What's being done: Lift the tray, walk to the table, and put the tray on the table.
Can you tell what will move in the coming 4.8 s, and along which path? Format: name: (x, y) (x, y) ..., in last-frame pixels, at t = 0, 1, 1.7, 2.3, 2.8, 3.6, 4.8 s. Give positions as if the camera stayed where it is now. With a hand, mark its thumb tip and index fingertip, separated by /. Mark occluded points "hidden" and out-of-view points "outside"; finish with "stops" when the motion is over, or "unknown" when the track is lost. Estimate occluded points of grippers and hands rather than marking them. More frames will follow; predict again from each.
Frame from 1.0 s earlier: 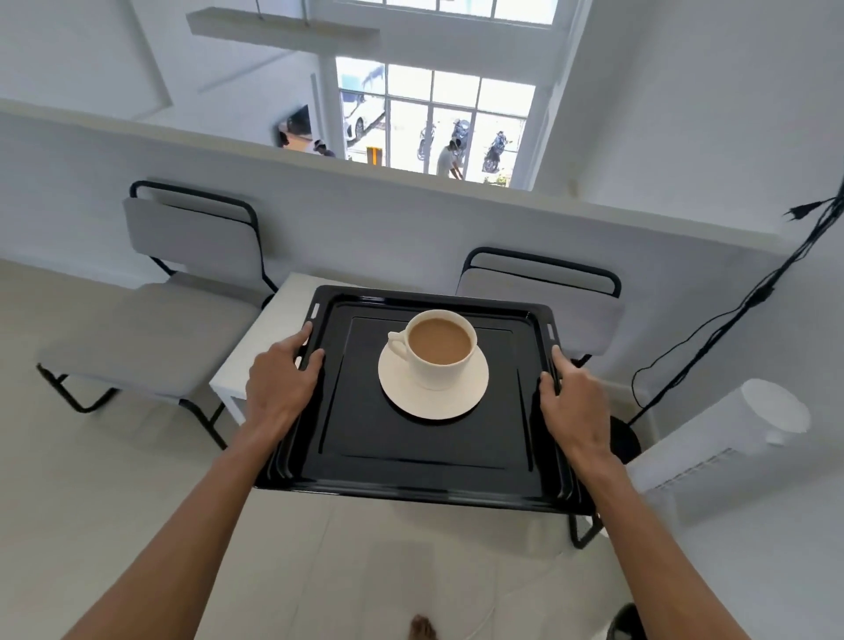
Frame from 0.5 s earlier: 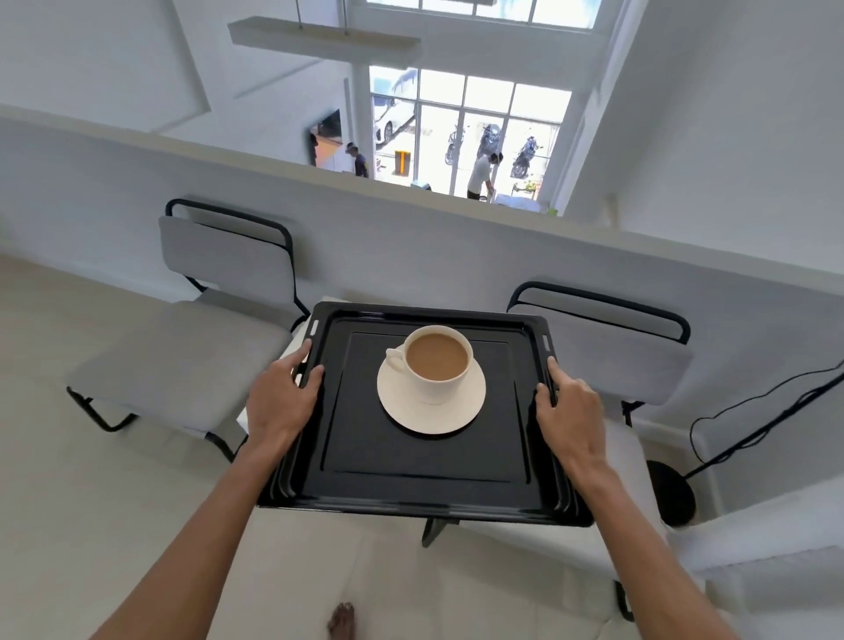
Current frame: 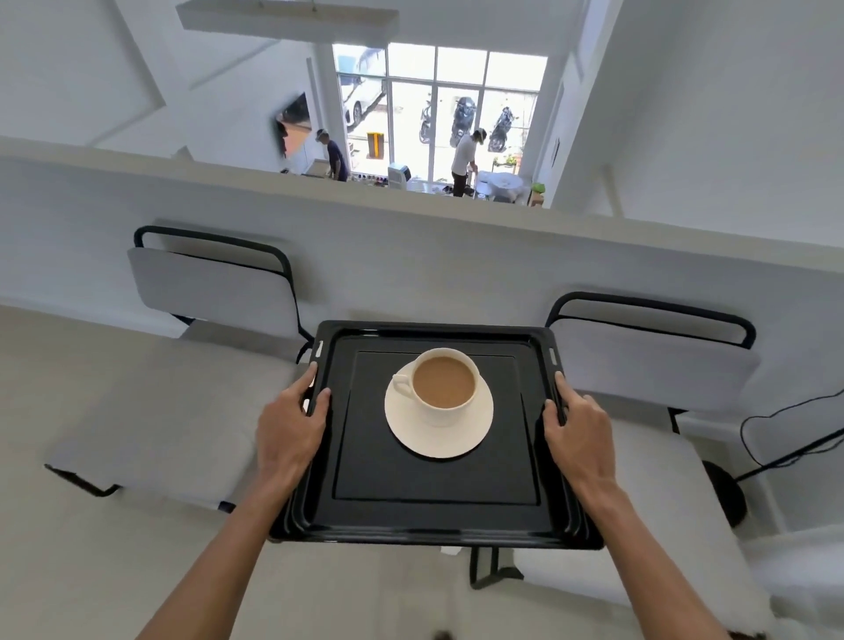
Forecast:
black tray with cup and saucer: (437, 429) (387, 372) (387, 388) stops
left hand: (325, 388)/(312, 363) (326, 342)/(320, 326) (336, 359)/(334, 347) (343, 366)/(341, 354) (344, 365)/(340, 354) (337, 395)/(326, 372) (353, 463)/(349, 435)
right hand: (550, 402)/(562, 372) (455, 363)/(467, 346) (445, 383)/(455, 370) (447, 389)/(457, 378) (447, 388)/(457, 377) (422, 413)/(437, 396) (366, 460)/(389, 439)

